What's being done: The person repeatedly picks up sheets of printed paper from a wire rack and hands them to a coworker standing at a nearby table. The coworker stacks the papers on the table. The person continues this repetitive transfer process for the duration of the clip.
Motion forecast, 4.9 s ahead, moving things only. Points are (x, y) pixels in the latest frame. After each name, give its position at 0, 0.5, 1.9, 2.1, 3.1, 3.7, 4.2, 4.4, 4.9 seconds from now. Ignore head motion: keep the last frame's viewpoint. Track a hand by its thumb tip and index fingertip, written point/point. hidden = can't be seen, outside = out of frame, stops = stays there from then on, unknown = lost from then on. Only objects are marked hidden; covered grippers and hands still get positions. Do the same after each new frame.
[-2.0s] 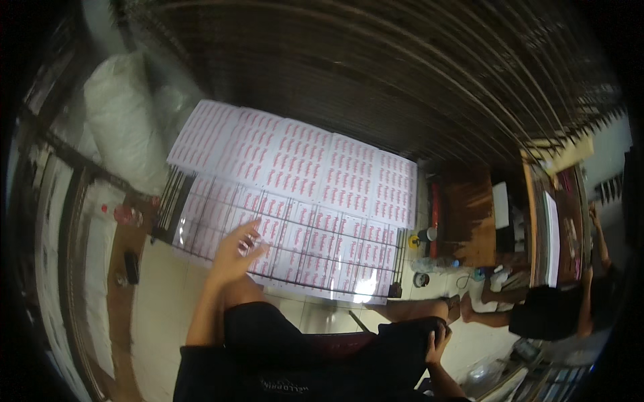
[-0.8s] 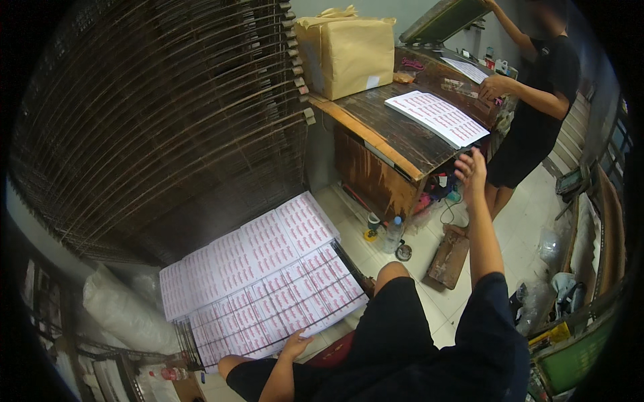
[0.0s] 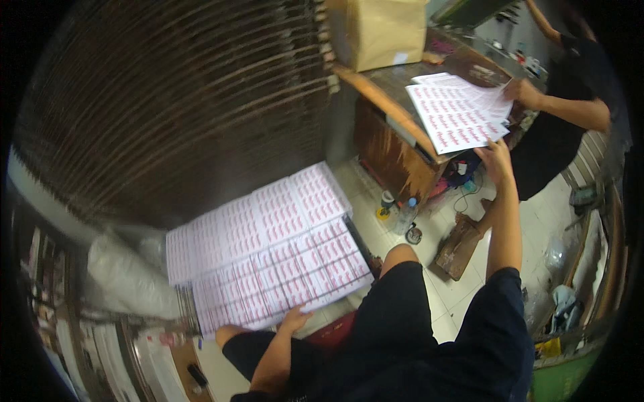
white sheet with red print: (455, 120) (340, 230) (335, 253) (334, 253) stops
right hand: (488, 136)/(484, 130) (398, 252)/(398, 236) (354, 272)/(360, 263) (354, 273)/(361, 265) (360, 274)/(378, 259) (360, 277)/(377, 264) (358, 260)/(373, 247) (370, 234)/(382, 225) (495, 144)/(499, 142)

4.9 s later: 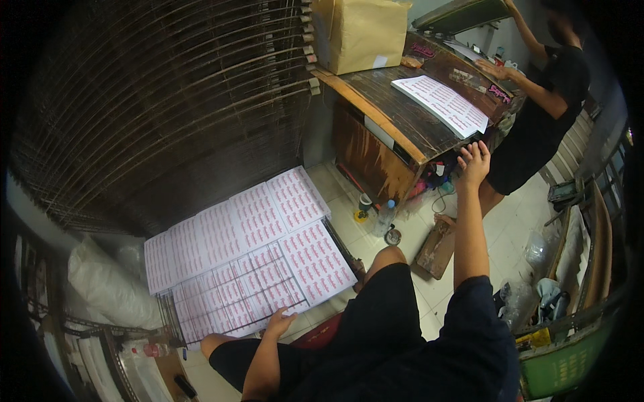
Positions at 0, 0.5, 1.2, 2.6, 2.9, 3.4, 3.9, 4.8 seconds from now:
white sheet with red print: (465, 51) (451, 75) (423, 121) (266, 286) (268, 286) stops
left hand: (297, 315)/(287, 309) (294, 316)/(284, 310) (302, 312)/(290, 302) (275, 312)/(272, 310) (278, 318)/(274, 315) (283, 315)/(278, 318) (285, 313)/(282, 316) (264, 318)/(263, 325)
right hand: (474, 144)/(478, 142) (506, 132)/(485, 137) (446, 151)/(444, 142) (383, 261)/(395, 241) (382, 262)/(392, 244) stops

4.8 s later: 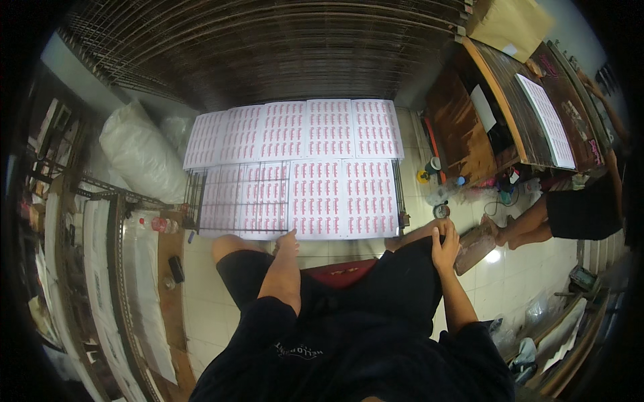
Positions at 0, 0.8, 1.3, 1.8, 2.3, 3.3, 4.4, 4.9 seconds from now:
white sheet with red print: hidden hidden (598, 118) (598, 118) (544, 131) (299, 153) (263, 201) (267, 199)
left hand: (289, 230)/(285, 236) (329, 216)/(322, 208) (316, 241)/(305, 225) (315, 238)/(304, 223) (321, 239)/(311, 222) (274, 205)/(264, 197) (248, 228)/(242, 224) (252, 228)/(244, 226)
right hand: (436, 230)/(449, 219) (441, 229)/(452, 221) (557, 194)/(557, 193) (590, 194)/(568, 177) (558, 160)/(554, 152) (409, 229)/(415, 209) (441, 227)/(444, 224) (444, 227)/(445, 225)

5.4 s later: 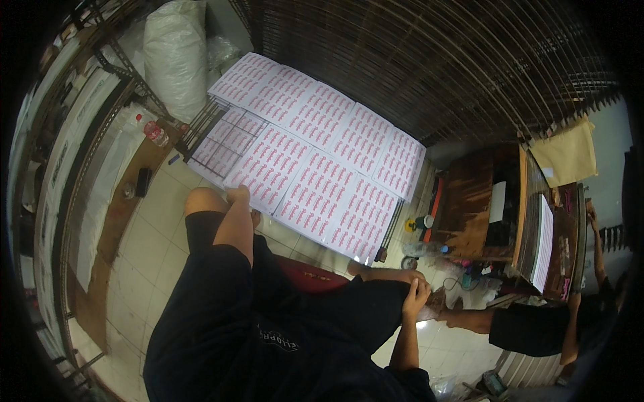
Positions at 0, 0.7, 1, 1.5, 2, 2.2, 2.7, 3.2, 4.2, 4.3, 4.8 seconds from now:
white sheet with red print: (268, 167) (281, 171) stops
white sheet with red print: hidden hidden hidden hidden (598, 266) (598, 266) (579, 260) (560, 255) (563, 245) (567, 240) (536, 235)
left hand: (242, 188)/(230, 188) (327, 253)/(334, 235) (310, 263)/(313, 242) (313, 253)/(310, 235) (308, 249)/(305, 232) (308, 249)/(304, 233) (308, 249)/(306, 232) (310, 250)/(307, 232) (315, 256)/(314, 236) (346, 258)/(348, 235) (430, 259)/(433, 240)
right hand: (416, 281)/(416, 280) (413, 280)/(414, 279) (411, 280)/(412, 278) (439, 281)/(443, 279) (545, 300)/(538, 293) (550, 305)/(540, 295) (551, 314)/(536, 293) (555, 279)/(541, 271) (540, 256)/(541, 251) (523, 260)/(525, 252) (420, 261)/(423, 245)

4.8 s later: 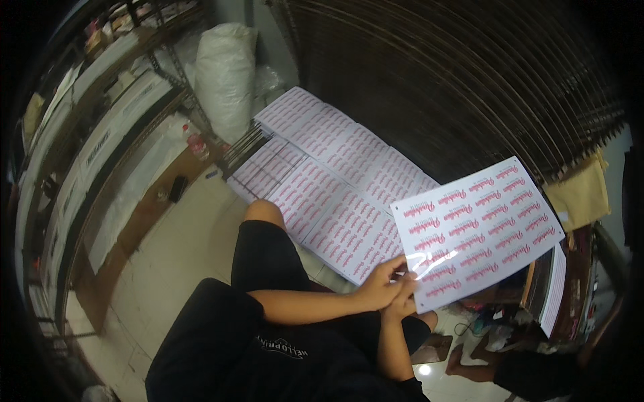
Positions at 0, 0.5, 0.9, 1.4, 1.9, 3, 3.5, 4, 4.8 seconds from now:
white sheet with red print: (477, 231) (279, 141) (274, 170) (279, 172) (279, 174) (273, 167) stops
white sheet with red print: hidden hidden hidden hidden hidden hidden hidden (563, 306) (517, 284)
hinged wire rack shelf: hidden hidden hidden hidden hidden (431, 117) (464, 144) (447, 162) (362, 191)
left hand: (412, 274)/(418, 259) (251, 174)/(251, 169) (251, 194)/(248, 191) (256, 192)/(252, 190) (257, 196)/(254, 194) (410, 84)/(409, 90) (432, 74)/(420, 76) (431, 80)/(416, 94) (323, 222)/(321, 230)
right hand: (408, 279)/(415, 268) (432, 331)/(443, 329) (438, 329)/(445, 329) (443, 330)/(447, 330) (445, 330)/(450, 330) (455, 337)/(458, 335) (559, 371)/(553, 357) (560, 338)/(559, 333) (501, 349)/(505, 339)

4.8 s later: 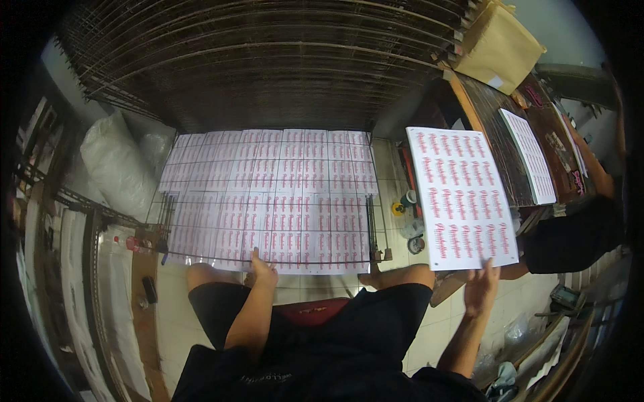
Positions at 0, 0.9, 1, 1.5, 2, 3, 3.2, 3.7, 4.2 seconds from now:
white sheet with red print: (462, 198) (355, 153) (355, 153) (354, 154) stops
left hand: (254, 247)/(260, 253) (223, 292)/(211, 274) (220, 290)/(210, 274) (216, 283)/(210, 269) (216, 283)/(209, 269) (215, 281)/(210, 268) (215, 279)/(210, 267) (224, 279)/(219, 268) (311, 302)/(308, 283)
right hand: (492, 262)/(492, 246) (367, 177)/(370, 172) (366, 177)/(370, 173) (367, 180)/(370, 176) (366, 183)/(370, 180) (366, 186)/(374, 196) (360, 196)/(369, 203) (434, 212)/(442, 203) (471, 206)/(500, 191)

